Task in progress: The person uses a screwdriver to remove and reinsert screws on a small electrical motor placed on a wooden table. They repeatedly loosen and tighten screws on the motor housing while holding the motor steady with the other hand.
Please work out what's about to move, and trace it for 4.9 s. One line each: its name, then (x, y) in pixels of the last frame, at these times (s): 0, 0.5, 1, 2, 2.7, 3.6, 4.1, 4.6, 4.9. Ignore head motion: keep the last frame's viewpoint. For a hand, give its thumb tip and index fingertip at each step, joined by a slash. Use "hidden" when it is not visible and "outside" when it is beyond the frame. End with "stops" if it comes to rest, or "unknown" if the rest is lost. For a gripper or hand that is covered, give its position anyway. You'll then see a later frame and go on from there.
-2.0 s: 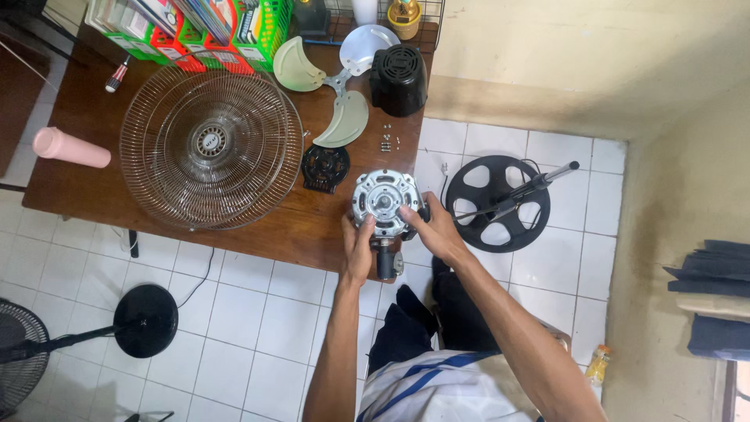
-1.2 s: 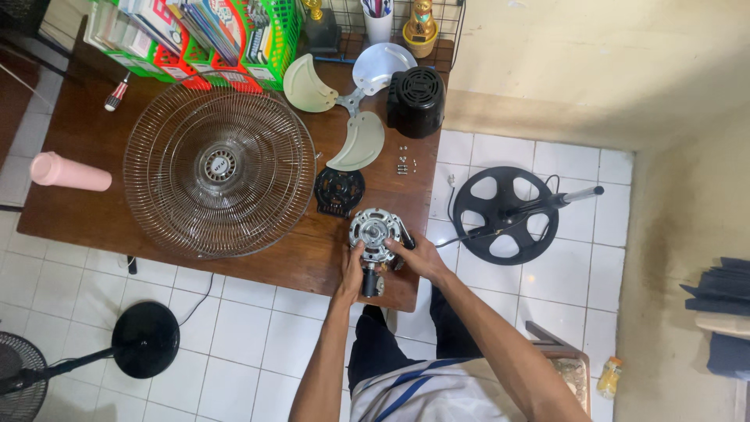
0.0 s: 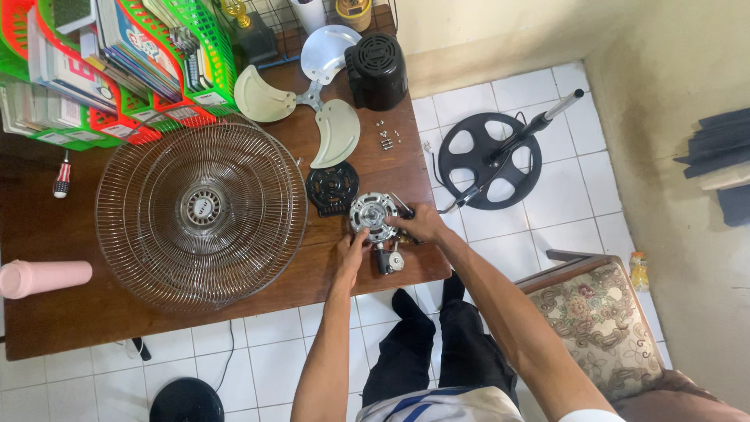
black-handled screwdriver: (402, 209) (408, 229) (413, 231) (447, 298) (415, 351) (363, 356) (365, 349) (379, 310) (412, 304)
left hand: (365, 230)/(366, 232) (364, 234)/(361, 229) (365, 234)/(356, 233) (428, 297)/(436, 276) (402, 338)/(411, 328) (325, 348)/(333, 325) (347, 349)/(355, 335) (348, 312)/(353, 287) (356, 255)/(349, 231)
right hand: (386, 222)/(400, 215) (400, 248)/(410, 222) (409, 241)/(411, 221) (449, 322)/(451, 274) (425, 381)/(415, 332) (366, 379)/(369, 342) (371, 372)/(370, 340) (387, 331)/(381, 314) (418, 314)/(409, 304)

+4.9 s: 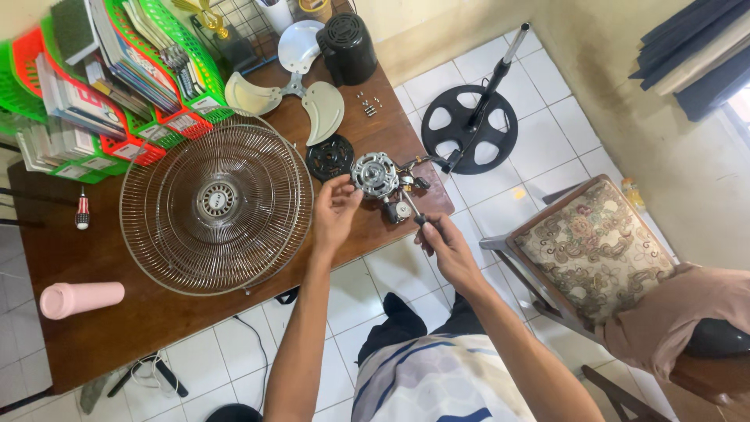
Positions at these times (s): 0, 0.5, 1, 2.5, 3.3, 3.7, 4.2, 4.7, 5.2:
black-handled screwdriver: (420, 219) (401, 226) (393, 228) (399, 213) (400, 218) (395, 215) (396, 210) stops
left hand: (361, 194)/(350, 178) (373, 195)/(348, 171) (380, 192)/(345, 161) (379, 182)/(349, 159) stops
right hand: (427, 224)/(417, 222) (405, 230)/(401, 232) (397, 233)/(396, 238) (403, 215)/(405, 226) (409, 212)/(399, 224) (402, 208)/(400, 229) (399, 209)/(402, 237) (397, 210)/(400, 231) (390, 213)/(395, 226)

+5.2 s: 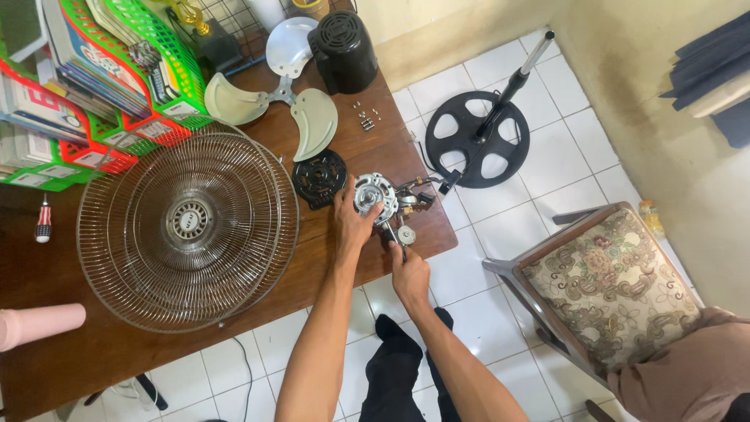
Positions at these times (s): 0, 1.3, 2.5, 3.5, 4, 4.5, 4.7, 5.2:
right hand: (393, 243)/(397, 256) (409, 245)/(397, 257) (399, 242)/(397, 254) (400, 244)/(389, 254) (404, 244)/(388, 258) (399, 245)/(396, 254) (409, 244)/(391, 260) (401, 246)/(391, 255)

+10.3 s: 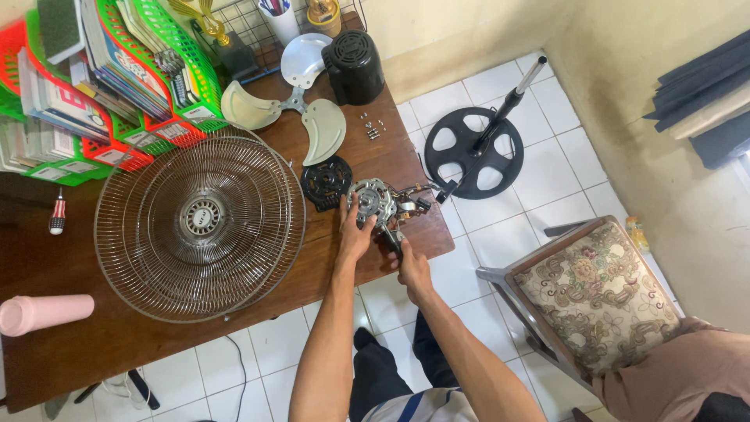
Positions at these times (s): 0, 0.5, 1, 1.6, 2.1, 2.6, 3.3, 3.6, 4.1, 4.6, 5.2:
left hand: (374, 218)/(355, 191) (374, 218)/(354, 192) (374, 217)/(355, 192) (375, 219)/(355, 192) (375, 217)/(354, 192) (377, 218)/(357, 192) (384, 242)/(380, 225) (385, 249)/(383, 225) (382, 251)/(382, 227) stops

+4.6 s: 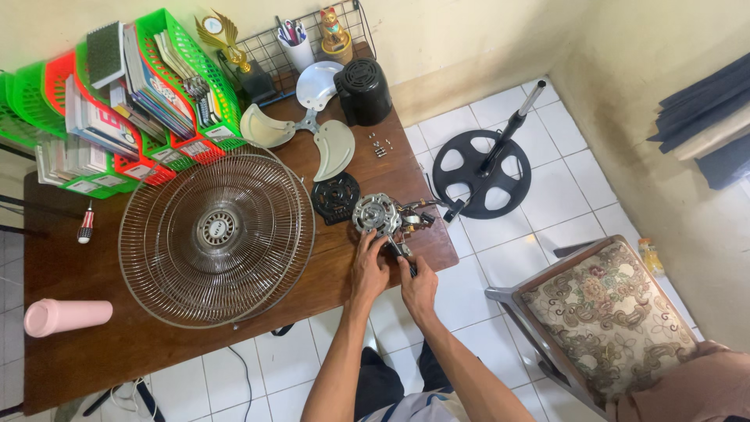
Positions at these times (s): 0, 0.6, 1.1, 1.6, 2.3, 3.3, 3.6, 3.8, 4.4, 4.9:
right hand: (402, 260)/(407, 263) (403, 256)/(405, 266) (410, 250)/(402, 272) (404, 254)/(401, 267) (405, 256)/(408, 267) (405, 258)/(409, 264) (413, 254)/(401, 270) (410, 257)/(401, 269) (418, 251)/(405, 267) (408, 255)/(407, 263)

